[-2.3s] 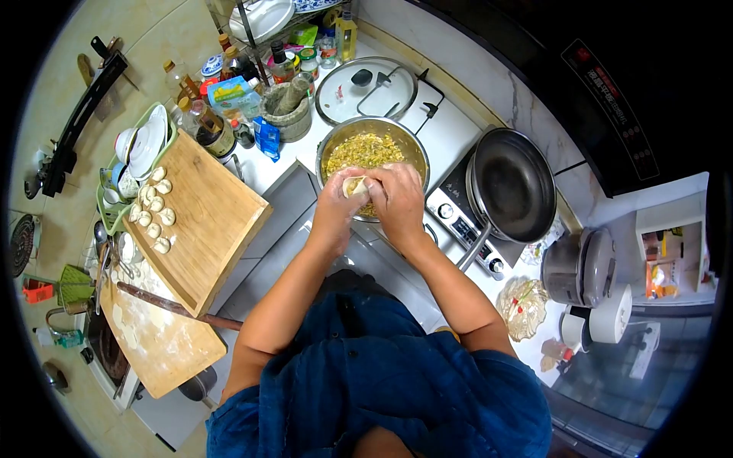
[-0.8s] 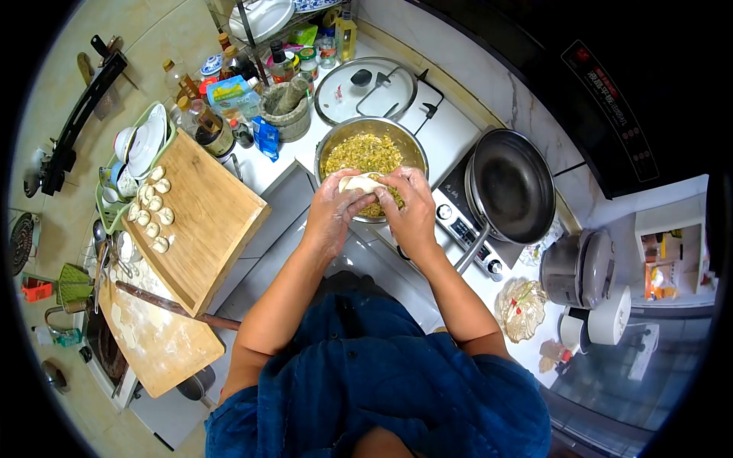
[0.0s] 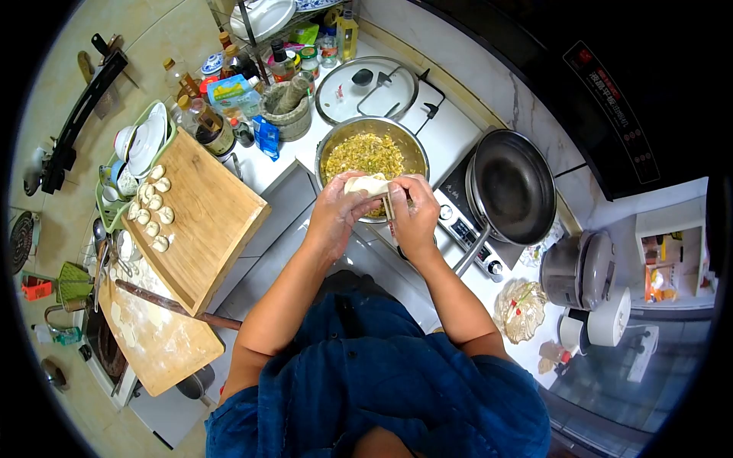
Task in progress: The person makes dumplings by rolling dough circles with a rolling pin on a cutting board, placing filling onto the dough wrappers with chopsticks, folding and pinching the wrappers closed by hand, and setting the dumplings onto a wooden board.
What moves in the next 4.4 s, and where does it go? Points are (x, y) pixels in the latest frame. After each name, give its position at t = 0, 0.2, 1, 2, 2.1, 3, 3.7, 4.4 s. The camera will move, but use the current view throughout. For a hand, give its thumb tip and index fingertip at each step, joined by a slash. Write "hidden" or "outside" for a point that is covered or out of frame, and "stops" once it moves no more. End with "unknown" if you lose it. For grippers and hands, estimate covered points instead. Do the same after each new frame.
folded dumpling: (366, 184) (366, 185) (366, 190) (369, 192) (370, 192) (373, 199) (368, 199) (348, 200)
left hand: (364, 191)/(363, 174) (366, 192)/(364, 175) (370, 198)/(366, 177) (365, 201)/(359, 178) (368, 203)/(364, 185) (376, 211)/(378, 191) (374, 216)/(369, 207) (349, 198)/(349, 190)
right hand: (391, 188)/(394, 177) (388, 187)/(389, 179) (386, 189)/(384, 182) (384, 190)/(383, 184) (384, 189)/(385, 183) (382, 195)/(382, 186) (371, 197)/(373, 183) (366, 204)/(365, 194)

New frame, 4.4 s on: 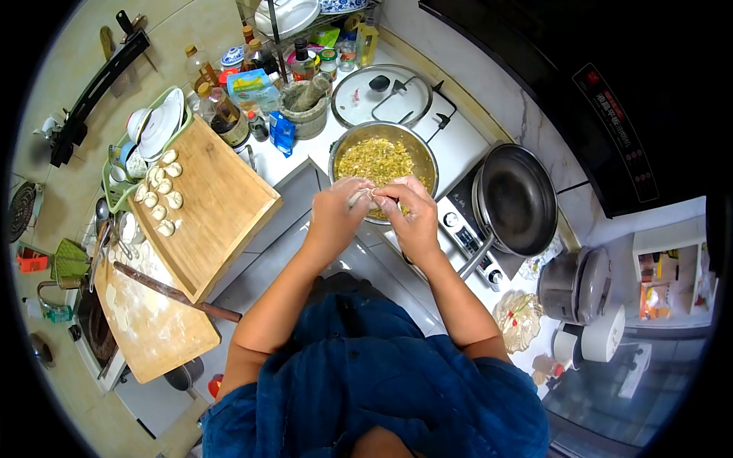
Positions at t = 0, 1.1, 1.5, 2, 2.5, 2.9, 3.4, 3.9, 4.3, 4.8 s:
folded dumpling: (366, 196) (324, 197) (293, 217) (254, 270) (203, 313) (150, 307) (159, 271) (165, 197) (180, 179) (181, 182)
dumpling wrapper / dumpling: hidden hidden (153, 300) (153, 300) (153, 300) (153, 300) (153, 300) (153, 300) (151, 298) (126, 291)
left hand: (367, 194)/(367, 187) (316, 200)/(319, 190) (257, 199)/(267, 185) (207, 244)/(251, 221) (160, 305)/(186, 276) (136, 318)/(148, 299) (144, 311)/(144, 311) (146, 304)/(145, 304) (145, 304)/(145, 305) (116, 293)/(118, 283)
right hand: (384, 201)/(383, 192) (329, 211)/(322, 202) (288, 217)/(288, 208) (241, 274)/(238, 270) (188, 330)/(180, 324) (138, 311)/(137, 309) (151, 274)/(152, 273) (154, 196)/(153, 192) (170, 180)/(167, 174) (221, 253)/(226, 247)

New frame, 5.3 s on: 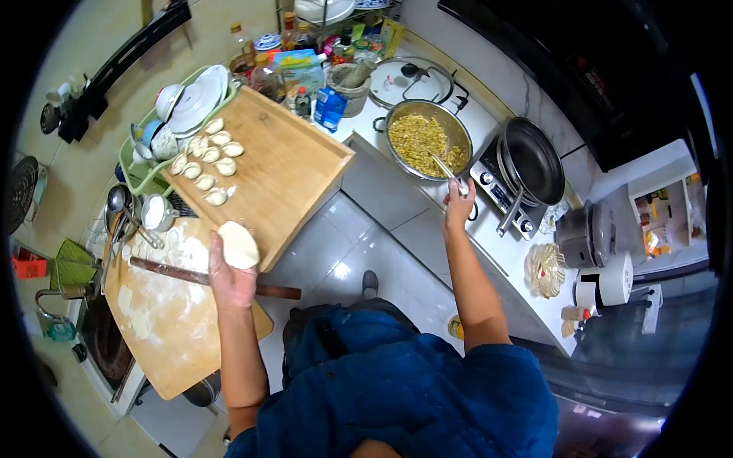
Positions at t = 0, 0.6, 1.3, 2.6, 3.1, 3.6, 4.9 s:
dumpling wrapper / dumpling: (238, 245) (381, 197) (393, 168) (405, 145) (401, 147) (393, 151) (402, 149)
pair of white chopsticks: (448, 172) (474, 167) (454, 163) (468, 154) (477, 160) (466, 165) (477, 146)
left hand: (214, 235)/(225, 225) (373, 177)/(378, 175) (384, 148)/(392, 148) (393, 132)/(405, 131) (387, 132)/(404, 130) (380, 136)/(395, 134) (392, 132)/(404, 132)
right hand: (453, 181)/(464, 178) (482, 154)/(474, 165) (471, 163)/(462, 163) (505, 169)/(489, 172) (495, 163)/(482, 169) (488, 172)/(476, 174) (486, 158)/(476, 163)

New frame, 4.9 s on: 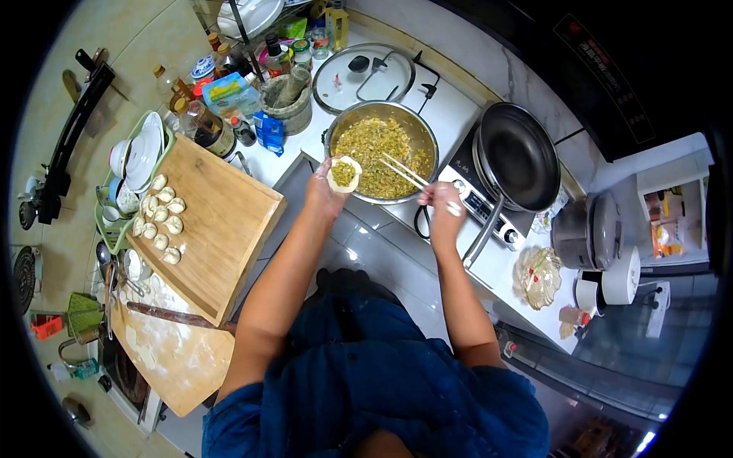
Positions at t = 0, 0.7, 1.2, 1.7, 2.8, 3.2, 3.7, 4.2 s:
dumpling wrapper / dumpling: (344, 174) (362, 183) (363, 184) (361, 189) (369, 181) stops
pair of white chopsticks: (417, 180) (390, 170) stops
left hand: (326, 160)/(341, 155) (345, 167)/(361, 162) (354, 168)/(367, 166) (345, 162)/(374, 168) (364, 189)/(367, 171) stops
right hand: (438, 184)/(428, 190) (380, 204)/(373, 192) (377, 195)/(373, 183) (374, 186)/(377, 180) (385, 191)/(391, 169) (384, 192)/(388, 179) (384, 188)/(389, 181) (388, 185)/(391, 173)

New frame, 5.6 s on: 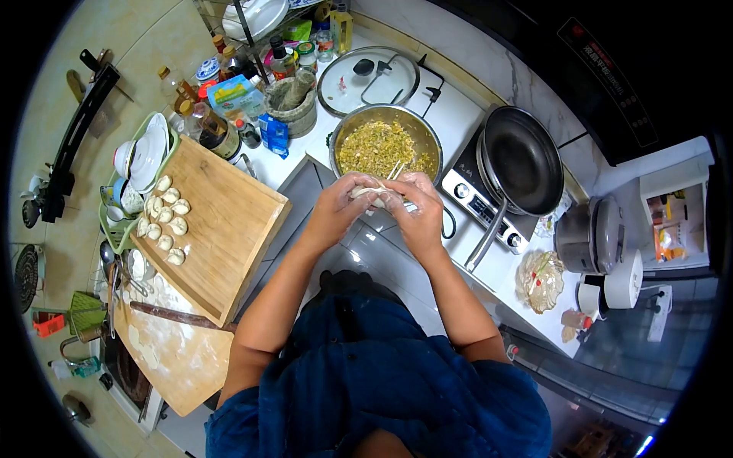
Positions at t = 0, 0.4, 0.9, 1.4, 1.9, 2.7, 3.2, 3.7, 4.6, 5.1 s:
dumpling wrapper / dumpling: (371, 195) (371, 198) (379, 201) (375, 199) (375, 205) (376, 213) (374, 204) (371, 217) (270, 295) (183, 360)
left hand: (372, 197)/(375, 188) (370, 201)/(375, 189) (372, 199)/(371, 191) (386, 215)/(387, 188) (386, 216)/(387, 200) (379, 222)/(378, 212) (370, 200)/(370, 191) (372, 214)/(367, 199) (280, 283)/(274, 275) (183, 347)/(181, 338)
right hand: (387, 195)/(389, 184) (389, 199)/(391, 188) (392, 198)/(393, 187) (388, 199)/(389, 190) (386, 200)/(386, 191) (379, 201)/(377, 191) (390, 203)/(390, 197) (383, 210)/(380, 204) (282, 280)/(275, 275) (193, 355)/(183, 356)

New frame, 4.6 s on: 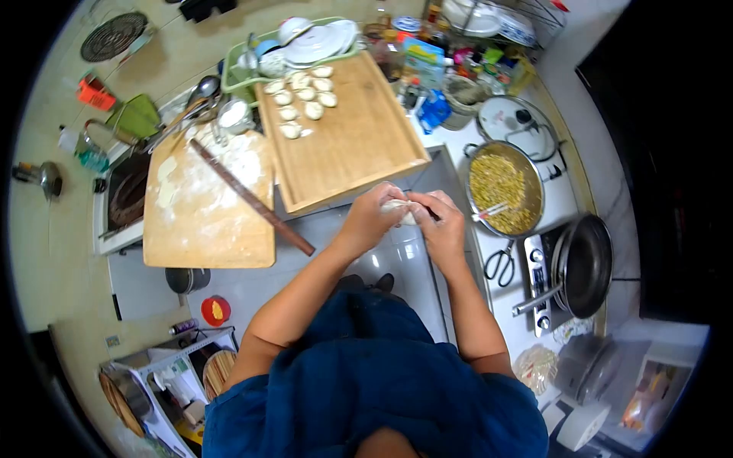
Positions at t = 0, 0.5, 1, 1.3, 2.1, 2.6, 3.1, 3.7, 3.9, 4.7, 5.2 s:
dumpling wrapper / dumpling: (400, 210) (259, 208) (212, 200) (209, 188) (233, 134) (319, 129) stops
round dough wrapper: (166, 196) (166, 196) (166, 196) (166, 196) (166, 196) (168, 191) (161, 190) (186, 202) (180, 199) (246, 203) (388, 236)
left hand: (406, 210)/(402, 201) (242, 199)/(246, 192) (193, 203)/(194, 192) (190, 194)/(188, 181) (165, 199)/(164, 201) (165, 199)/(165, 202) (158, 194)/(158, 194) (177, 203)/(183, 201) (173, 199)/(183, 199) (206, 204)/(232, 194) (382, 219)/(389, 216)
right hand: (416, 207)/(413, 199) (249, 212)/(240, 205) (196, 198)/(193, 188) (200, 183)/(198, 181) (223, 131)/(221, 129) (308, 123)/(310, 123) (304, 122)/(303, 122) (188, 206)/(182, 191) (188, 213)/(185, 196) (257, 201)/(257, 194) (447, 261)/(462, 245)

